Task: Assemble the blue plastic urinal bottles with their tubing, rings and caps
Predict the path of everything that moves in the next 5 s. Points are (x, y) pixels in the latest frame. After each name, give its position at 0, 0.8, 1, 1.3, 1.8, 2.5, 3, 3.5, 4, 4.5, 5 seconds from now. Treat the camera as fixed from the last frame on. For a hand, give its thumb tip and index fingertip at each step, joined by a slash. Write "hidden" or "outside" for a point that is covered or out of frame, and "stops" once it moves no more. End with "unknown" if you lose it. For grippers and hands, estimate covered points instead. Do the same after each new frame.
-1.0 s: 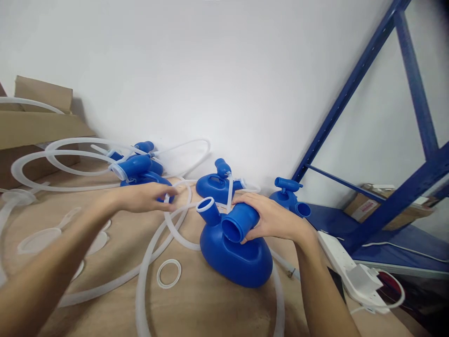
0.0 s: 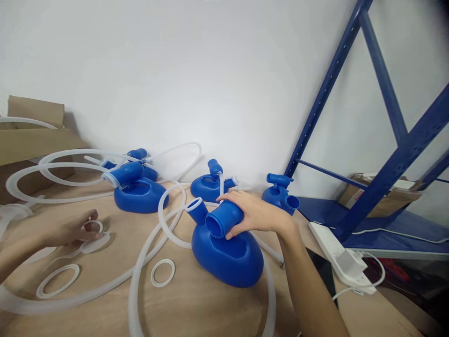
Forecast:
blue plastic urinal bottle: (227, 250) (224, 252) (224, 252) (223, 254) (222, 258) (246, 234) (246, 261) (211, 254) (219, 250) (218, 244) (213, 242)
small white plastic ring: (92, 227) (206, 211) (209, 210) (214, 215) (230, 204) (248, 191) (232, 211) (199, 228) (210, 236) (207, 230) (207, 230)
translucent corrugated tube with cap: (139, 264) (139, 264) (139, 264) (139, 264) (139, 264) (139, 264) (136, 272) (141, 251) (140, 254) (142, 254) (231, 192)
left hand: (109, 223)/(91, 226) (202, 200)/(208, 195) (200, 197)/(207, 193) (205, 205)/(218, 199) (221, 225)/(230, 207) (207, 236)/(210, 215) (194, 235)/(210, 219) (181, 208)/(197, 195) (184, 231)/(192, 215) (187, 237)/(179, 223) (197, 174)/(189, 153)
right hand: (224, 239)/(215, 202) (216, 229)/(221, 206) (213, 229)/(219, 205) (212, 233)/(213, 203) (213, 231)/(208, 204) (255, 207)/(257, 184) (244, 230)/(235, 199) (211, 239)/(198, 207) (225, 245)/(214, 182) (228, 210)/(224, 197) (222, 196)/(215, 167)

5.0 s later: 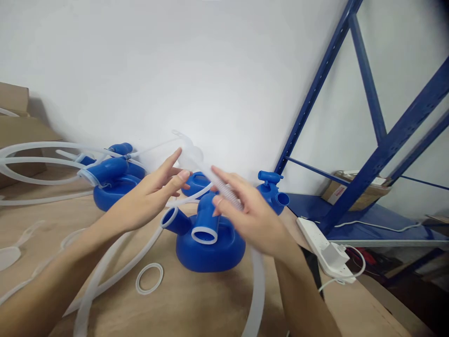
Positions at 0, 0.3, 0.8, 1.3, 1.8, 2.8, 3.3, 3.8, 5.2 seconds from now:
translucent corrugated tube with cap: (224, 190) (164, 244) (109, 226) (68, 248) (59, 252) (130, 278) (123, 278) (128, 285) (140, 283)
translucent tube with blue receiver: (196, 194) (196, 194) (196, 194) (204, 183) (222, 183) (240, 196) stops
left hand: (188, 171)/(179, 148) (188, 170)/(176, 156) (157, 161)/(163, 156) (152, 167)/(149, 157) (131, 187)/(144, 181) (185, 223)/(185, 204) (184, 224)/(191, 206) (185, 224)/(188, 208) (191, 221)/(189, 204)
right hand: (215, 196)/(208, 164) (147, 277)/(153, 200) (201, 191)/(194, 180) (228, 174)/(224, 175) (248, 168)/(250, 163) (222, 205)/(219, 210) (221, 207)/(216, 212) (222, 207)/(218, 212) (232, 209)/(215, 196)

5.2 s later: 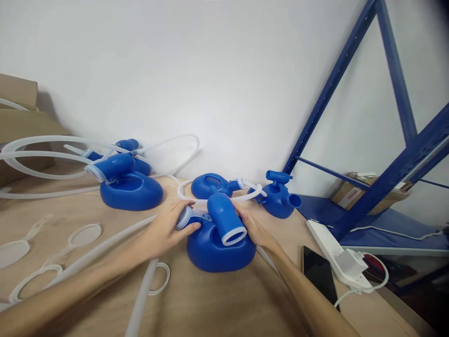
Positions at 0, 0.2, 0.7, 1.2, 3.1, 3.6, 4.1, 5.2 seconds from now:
translucent corrugated tube with cap: (146, 286) (136, 278) (136, 282) (150, 287) (145, 284) (110, 272) (121, 266) (151, 269)
left hand: (199, 222)/(196, 204) (197, 222)/(197, 206) (197, 225)/(199, 213) (207, 226)/(207, 224) (177, 237)/(193, 199) (116, 220)/(121, 207) (168, 202)/(168, 198) (155, 154)/(154, 155)
right hand: (243, 211)/(223, 196) (245, 206)/(226, 191) (237, 205)/(223, 193) (238, 215)/(219, 200) (230, 211)/(220, 201) (238, 205)/(227, 199) (237, 199)/(232, 196) (252, 210)/(251, 178)

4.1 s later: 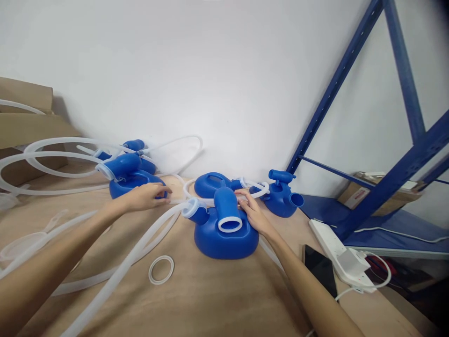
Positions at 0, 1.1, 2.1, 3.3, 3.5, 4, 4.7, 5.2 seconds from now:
blue plastic urinal bottle: (226, 233) (229, 234) (229, 234) (238, 232) (237, 234) stops
translucent corrugated tube with cap: (130, 257) (157, 259) (256, 185) (148, 168) stops
left hand: (173, 200)/(173, 196) (160, 154)/(159, 155) (248, 228)/(260, 224) (221, 193)/(219, 200) (229, 194)/(221, 205) (234, 192)/(221, 205) (236, 185)/(226, 200) (227, 195)/(227, 195)
right hand: (238, 196)/(234, 194) (252, 207)/(253, 176) (262, 149)/(259, 139) (243, 222)/(232, 190) (242, 224)/(231, 193) stops

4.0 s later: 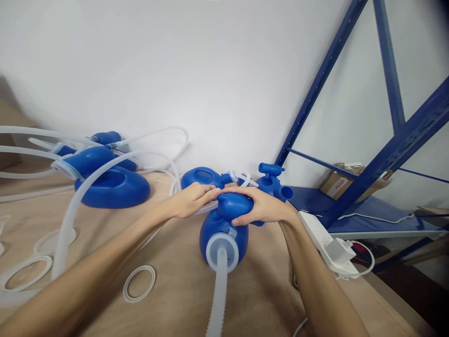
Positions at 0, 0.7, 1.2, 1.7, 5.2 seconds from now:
translucent corrugated tube with cap: (116, 162) (120, 160) (116, 160) (117, 160) (68, 175)
left hand: (222, 189)/(208, 204) (224, 181)/(214, 197) (215, 192)/(215, 192) (216, 192)/(214, 190) unknown
right hand: (230, 225)/(217, 192) (229, 226)/(218, 193) (229, 226)/(218, 193) (229, 227)/(217, 193) (237, 243)/(215, 205)

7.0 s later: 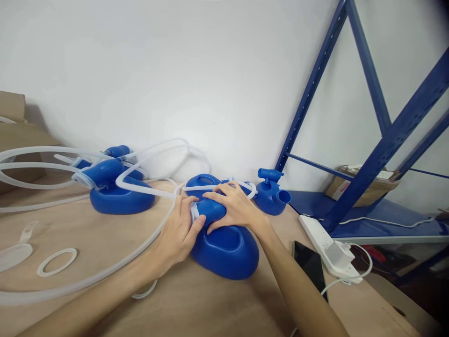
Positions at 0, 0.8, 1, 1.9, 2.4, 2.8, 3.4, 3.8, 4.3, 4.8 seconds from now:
blue plastic urinal bottle: (224, 248) (217, 253) (213, 254) (213, 266) (213, 268) (213, 267) (214, 269) (215, 263) stops
translucent lid with strap: (194, 215) (187, 201) (185, 199) (181, 208) (180, 210) (183, 210) (182, 207) (210, 175) (215, 170) (213, 171)
left hand: (201, 212)/(199, 199) (191, 186)/(200, 185) (185, 181)/(197, 182) (194, 186)/(206, 190) (197, 182)/(202, 190) (197, 184)/(201, 194) (189, 175)/(198, 184) (192, 207)/(202, 177) (206, 198)/(200, 200) (198, 196)/(203, 197)
right hand: (205, 233)/(201, 197) (192, 211)/(204, 190) (191, 217)/(202, 189) (189, 223)/(198, 196) (190, 224)/(198, 197) (191, 227)/(197, 198) (193, 224)/(196, 195) (211, 194)/(218, 180) (214, 191)/(222, 176) (210, 195)/(219, 177)

